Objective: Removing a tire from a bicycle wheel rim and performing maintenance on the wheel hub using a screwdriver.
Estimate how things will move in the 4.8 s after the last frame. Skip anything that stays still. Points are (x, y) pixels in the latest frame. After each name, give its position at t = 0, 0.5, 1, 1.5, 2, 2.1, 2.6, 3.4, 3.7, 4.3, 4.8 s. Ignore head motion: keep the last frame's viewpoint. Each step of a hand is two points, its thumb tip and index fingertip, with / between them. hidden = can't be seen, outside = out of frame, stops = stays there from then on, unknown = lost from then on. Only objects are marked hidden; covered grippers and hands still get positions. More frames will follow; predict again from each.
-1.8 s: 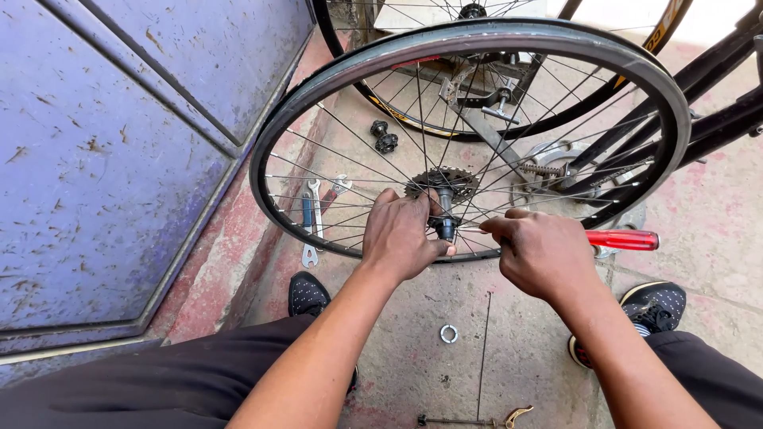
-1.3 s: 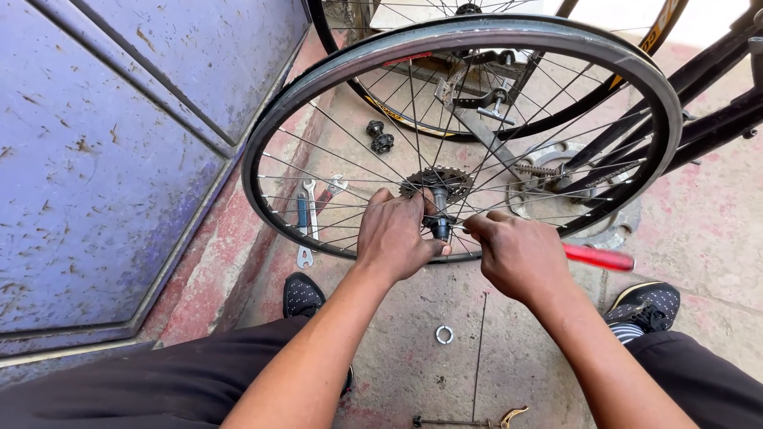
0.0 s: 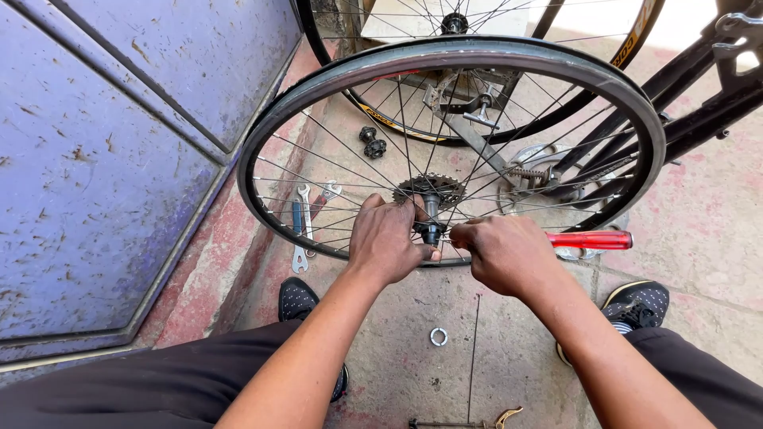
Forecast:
red-handled flat screwdriver: (542, 238) (537, 340) (504, 391) stops
loose thin black spoke: (473, 356) (473, 356) (473, 356) (469, 352) (471, 356) (471, 352) (497, 309) (562, 245) (558, 217) (558, 197) (546, 168)
right hand: (477, 244)/(472, 257) (472, 316)/(469, 321) (485, 347)/(493, 352) (470, 345)/(482, 353) (470, 343)/(482, 349) (471, 334)/(484, 342) (489, 296)/(490, 294) (492, 244)/(469, 247) (482, 224)/(464, 226) (470, 219)/(455, 229) (463, 211)/(450, 225)

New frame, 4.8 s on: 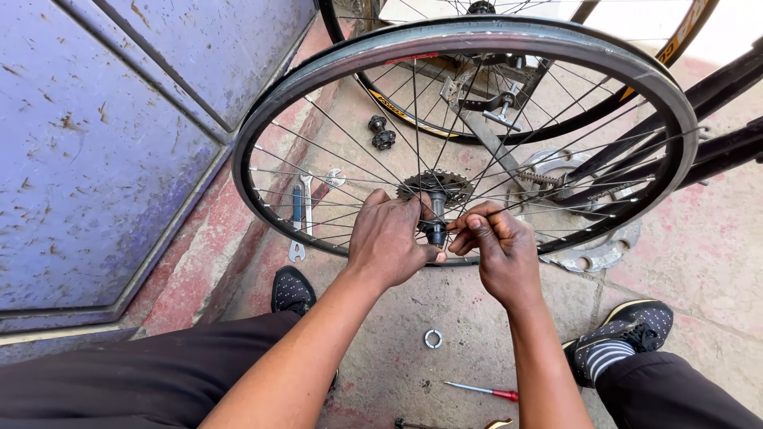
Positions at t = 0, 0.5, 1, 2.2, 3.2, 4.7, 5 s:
black bicycle wheel with sprockets: (458, 154) (471, 147) (456, 150) (461, 153) (471, 153) (550, 213) (600, 196)
red-handled flat screwdriver: (497, 393) (497, 393) (497, 393) (497, 393) (474, 372) (635, 283) (692, 283)
loose thin black spoke: (578, 176) (512, 156) (489, 242) (454, 370) (473, 371) stops
black rubber hub dust cap: (436, 236) (441, 232) (437, 233) (441, 236) (453, 234) (531, 266) (566, 262)
left hand: (443, 258)/(427, 224) (444, 252)/(432, 219) (439, 250)/(428, 217) (438, 257)/(430, 219) (441, 232)/(440, 210) (520, 273)/(517, 243) (552, 266)/(559, 238)
right hand: (473, 213)/(458, 227) (459, 245)/(451, 262) (491, 305)/(480, 315) (495, 399)/(490, 388) (462, 362)/(461, 350) (631, 266)/(641, 261) (674, 270)/(682, 246)

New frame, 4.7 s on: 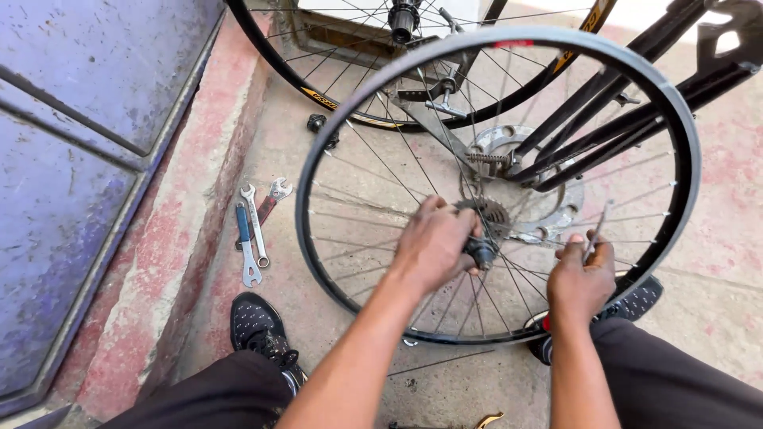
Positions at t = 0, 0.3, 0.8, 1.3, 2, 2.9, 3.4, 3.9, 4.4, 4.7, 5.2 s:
black bicycle wheel with sprockets: (495, 197) (541, 174) (572, 173) (558, 181) (550, 167) (536, 179) stops
red-handled flat screwdriver: (579, 265) (623, 261) (677, 238) (711, 104) (641, 300) (628, 297) (622, 302) (623, 300) (627, 289) stops
black rubber hub dust cap: (483, 254) (516, 245) (533, 231) (535, 237) (548, 239) (542, 244) (542, 243) stops
left hand: (473, 262)/(466, 232) (504, 250)/(506, 222) (514, 211)/(513, 201) (523, 229)/(515, 207) (524, 230)/(521, 208) (557, 262)/(519, 213) (558, 258)/(518, 215) (559, 258)/(518, 216) (551, 249)/(522, 214) (542, 244)/(523, 217) (539, 242)/(524, 219)
right hand: (579, 239)/(588, 232) (618, 239)/(623, 214) (643, 227)/(650, 244) (657, 159)/(658, 156) (621, 302)/(597, 262) (643, 314)/(580, 272) (640, 327)/(580, 273) (635, 315)/(579, 272) (637, 299)/(581, 274) stops

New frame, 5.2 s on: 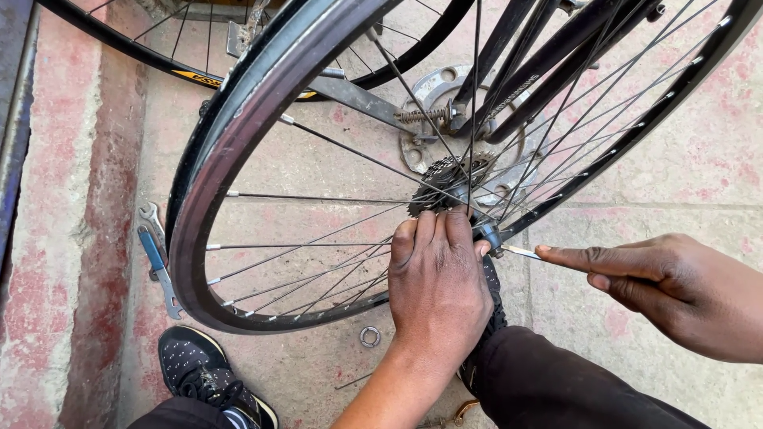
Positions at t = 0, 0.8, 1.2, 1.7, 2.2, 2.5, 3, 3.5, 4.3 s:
red-handled flat screwdriver: (596, 275) (594, 277) (594, 289) (587, 301) (605, 299) (582, 284) (561, 313) (538, 275) (525, 263)
left hand: (482, 242)/(459, 215) (482, 240)/(459, 215) (485, 239)/(459, 216) (489, 239)/(460, 214) (489, 239)/(460, 214) (491, 241)/(460, 211) (500, 239)/(456, 203) (491, 240)/(452, 199) (495, 253)/(490, 227)
right hand: (611, 282)/(542, 259) (628, 290)/(539, 255) (623, 307)/(539, 249) (582, 304)/(524, 250) (571, 301)/(526, 247) (561, 271)/(519, 239) (542, 299)/(510, 242) (522, 258)/(514, 245) (493, 255)/(481, 263)

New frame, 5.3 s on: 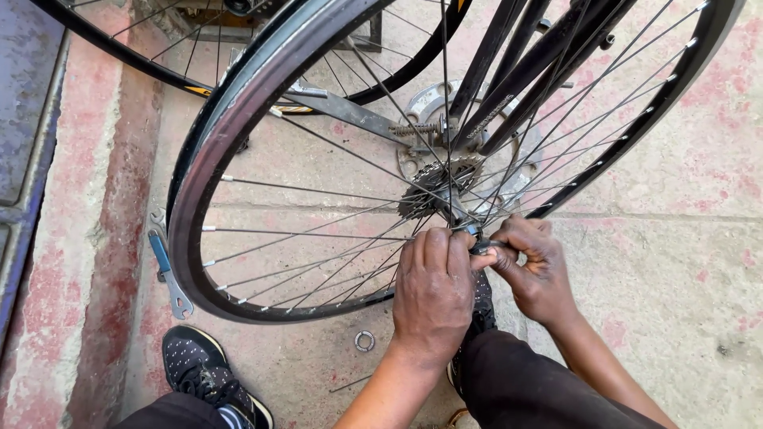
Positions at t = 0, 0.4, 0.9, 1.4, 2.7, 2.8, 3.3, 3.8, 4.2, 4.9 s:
black bicycle wheel with sprockets: (453, 155) (451, 153) (451, 151) (452, 145) (460, 145) (460, 145) (460, 146) (463, 145) (463, 144) (474, 140)
red-handled flat screwdriver: (522, 256) (520, 256) (518, 262) (502, 287) (604, 201) (630, 202) (621, 168) (601, 133) (594, 126) (584, 124)
left hand: (493, 251)/(467, 234) (491, 246)/(465, 235) (487, 245)/(468, 228) (493, 243)/(471, 233) (491, 241)/(479, 223) stops
right hand: (477, 254)/(489, 262) (492, 253)/(490, 254) (503, 257)/(489, 261) (503, 280)/(497, 301) (541, 255)/(538, 253) (545, 239)/(548, 239) (548, 208)/(526, 205) (550, 204)/(528, 201) (548, 207)/(523, 201) (510, 221)/(538, 215)

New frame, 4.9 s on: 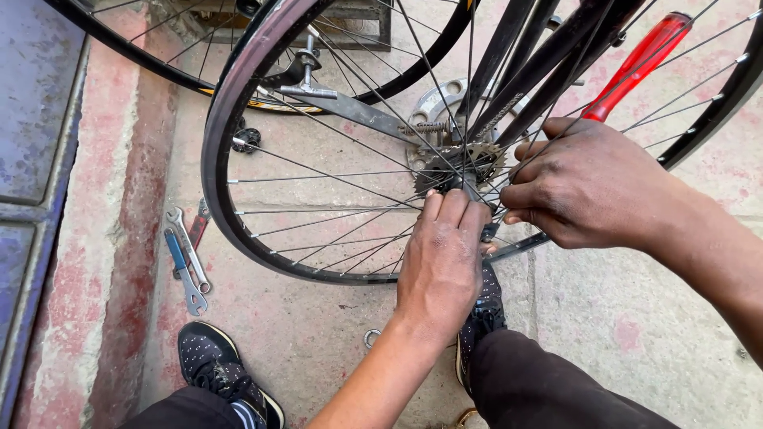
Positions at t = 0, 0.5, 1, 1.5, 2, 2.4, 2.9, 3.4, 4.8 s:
red-handled flat screwdriver: (589, 119) (591, 125) (603, 126) (620, 155) (622, 191) (632, 261) (553, 291) (533, 354) (533, 354)
black rubber hub dust cap: (489, 231) (491, 234) (492, 232) (493, 233) (494, 242) (484, 260) (451, 286) (370, 332) outside
left hand: (485, 243)/(487, 220) (484, 242)/(478, 225) (487, 245)/(479, 227) (484, 243)/(481, 228) (511, 253)/(479, 240) (496, 270)/(472, 252) (460, 292)/(463, 290) (348, 305)/(384, 336) outside
right hand: (515, 218)/(543, 211) (516, 216)/(538, 210) (521, 213)/(532, 205) (516, 219)/(544, 216) (515, 227)/(529, 230) (534, 263)/(555, 266) (522, 278)/(522, 272) (703, 257)/(673, 226) unknown

